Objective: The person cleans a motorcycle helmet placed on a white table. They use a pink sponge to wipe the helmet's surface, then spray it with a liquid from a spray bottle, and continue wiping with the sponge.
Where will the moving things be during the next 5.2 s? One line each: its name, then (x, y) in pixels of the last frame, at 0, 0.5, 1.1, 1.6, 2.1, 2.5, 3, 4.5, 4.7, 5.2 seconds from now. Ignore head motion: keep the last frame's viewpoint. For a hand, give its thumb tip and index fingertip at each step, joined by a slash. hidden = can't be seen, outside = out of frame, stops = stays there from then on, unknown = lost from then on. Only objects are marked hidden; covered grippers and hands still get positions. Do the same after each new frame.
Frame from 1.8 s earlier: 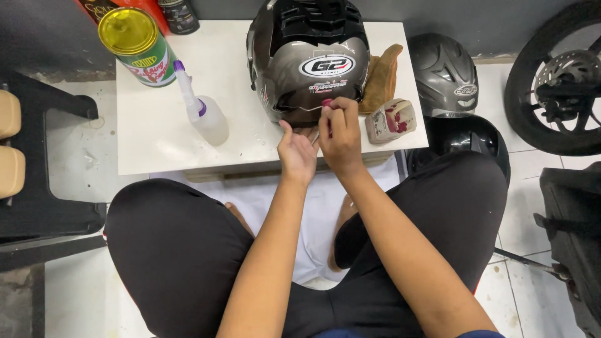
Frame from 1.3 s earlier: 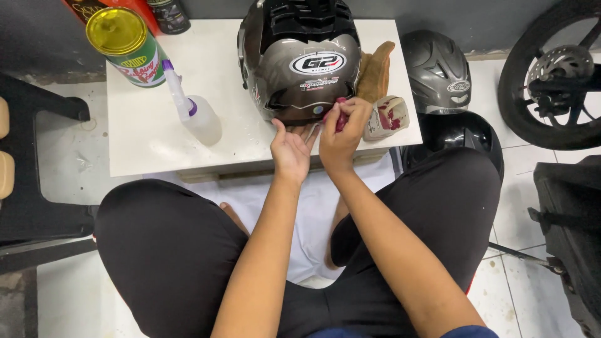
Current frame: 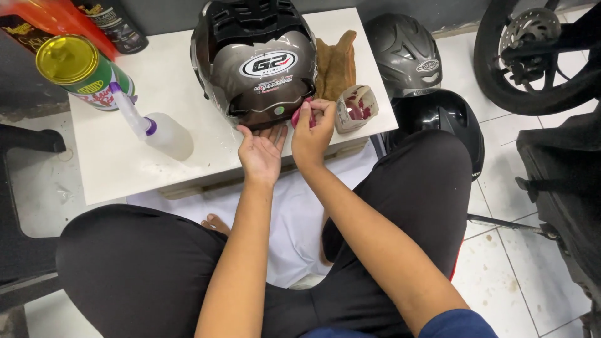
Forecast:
pink sponge: (302, 116) (309, 113) (313, 113) (301, 114) (253, 116) (247, 114) (244, 122) (250, 96) (246, 98) (299, 76)
left hand: (235, 122)/(261, 110) (234, 123)/(261, 110) (234, 123)/(261, 111) (235, 120)/(264, 109) (230, 124)/(264, 113) (223, 128)/(263, 116) (225, 129)/(259, 116) (221, 127)/(261, 121) (230, 126)/(263, 118) (288, 142)/(287, 135)
right hand: (309, 102)/(312, 108) (316, 104)/(318, 106) (315, 103)/(316, 105) (293, 103)/(296, 110) (252, 118)/(252, 122) (246, 119)/(246, 122) (241, 129)/(247, 134) (251, 99)/(247, 103) (247, 103)/(245, 106) (278, 75)/(281, 73)

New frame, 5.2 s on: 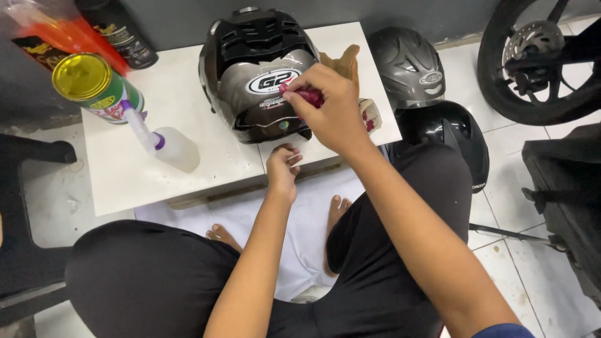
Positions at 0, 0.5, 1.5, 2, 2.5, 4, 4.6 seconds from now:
pink sponge: (304, 95) (369, 91) (349, 131) (350, 131) (351, 133) (357, 122) hidden
left hand: (292, 154)/(291, 148) (354, 143)/(342, 111) (352, 139)/(345, 104) (354, 137)/(346, 104) (359, 136)/(348, 104) (346, 151)/(345, 140) (268, 172)/(267, 183)
right hand: (284, 94)/(286, 92) (363, 83)/(364, 78) (359, 128)/(351, 128) (359, 127)/(354, 125) (360, 131)/(356, 127) (356, 117)/(351, 113) (230, 137)/(220, 127)

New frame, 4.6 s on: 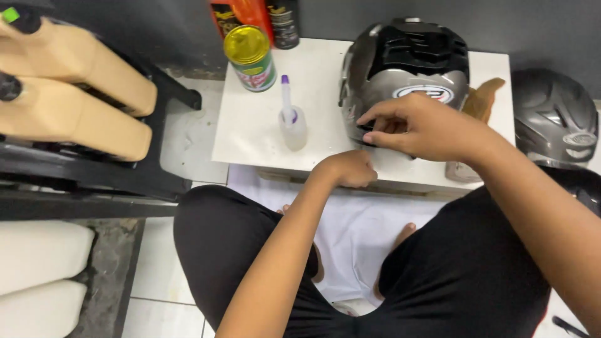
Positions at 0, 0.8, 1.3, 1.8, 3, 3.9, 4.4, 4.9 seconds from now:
translucent spray bottle with purple nozzle: (293, 125) (295, 122) (323, 135) (406, 197) (443, 218) (409, 213) (429, 205) (405, 194)
left hand: (372, 179)/(364, 188) (304, 134)/(282, 106) (346, 163)/(317, 124) (426, 221)/(413, 187) (459, 238)/(449, 217) (428, 221)/(416, 200) (445, 222)/(435, 204) (426, 208)/(407, 186)
right hand: (371, 138)/(361, 125) (280, 111)/(283, 90) (309, 120)/(299, 97) (403, 157)/(392, 148) (456, 169)/(459, 175) (397, 167)/(393, 174) (436, 158)/(444, 168) (400, 147)/(398, 160)

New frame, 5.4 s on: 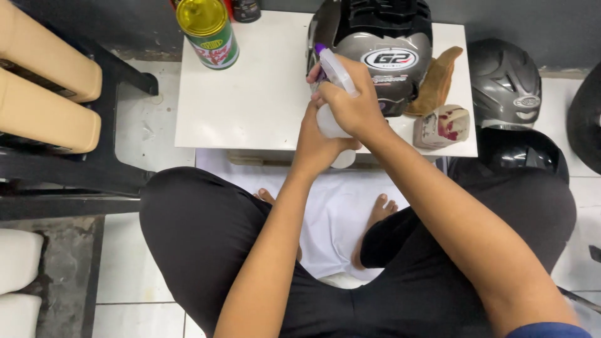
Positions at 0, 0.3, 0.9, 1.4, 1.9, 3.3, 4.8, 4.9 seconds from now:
translucent spray bottle with purple nozzle: (335, 125) (278, 100) (260, 94) (261, 93) (267, 101) stops
left hand: (359, 143)/(338, 100) (291, 113)/(280, 95) (286, 99)/(249, 85) (285, 122)/(246, 115) (346, 155)/(341, 152) (446, 142)/(451, 106) (433, 140)/(446, 107) (433, 142)/(446, 107)
right hand: (322, 91)/(313, 85) (273, 76)/(260, 56) (249, 74)/(244, 59) (246, 88)/(256, 60) (331, 130)/(324, 130) (431, 140)/(428, 134) (431, 135)/(430, 135) (432, 137)/(429, 140)

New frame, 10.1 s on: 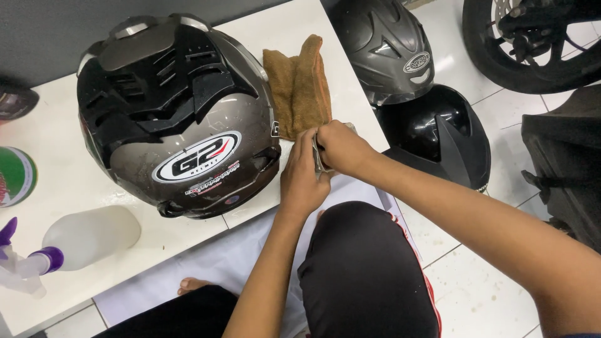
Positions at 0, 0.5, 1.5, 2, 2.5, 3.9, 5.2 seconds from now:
pink sponge: hidden (327, 149) (335, 140) (332, 120) (224, 134) (225, 158) (249, 115)
left hand: (322, 177)/(320, 131) (332, 174)/(320, 130) (332, 176)/(307, 127) (311, 216)/(300, 181) (206, 271)/(197, 222) (177, 208)/(102, 98) (183, 213)/(85, 102)
right hand: (325, 153)/(326, 152) (329, 150)/(324, 140) (344, 140)/(331, 121) (336, 128)/(317, 99) (214, 160)/(212, 117) (197, 160)/(200, 147) (229, 115)/(230, 95)

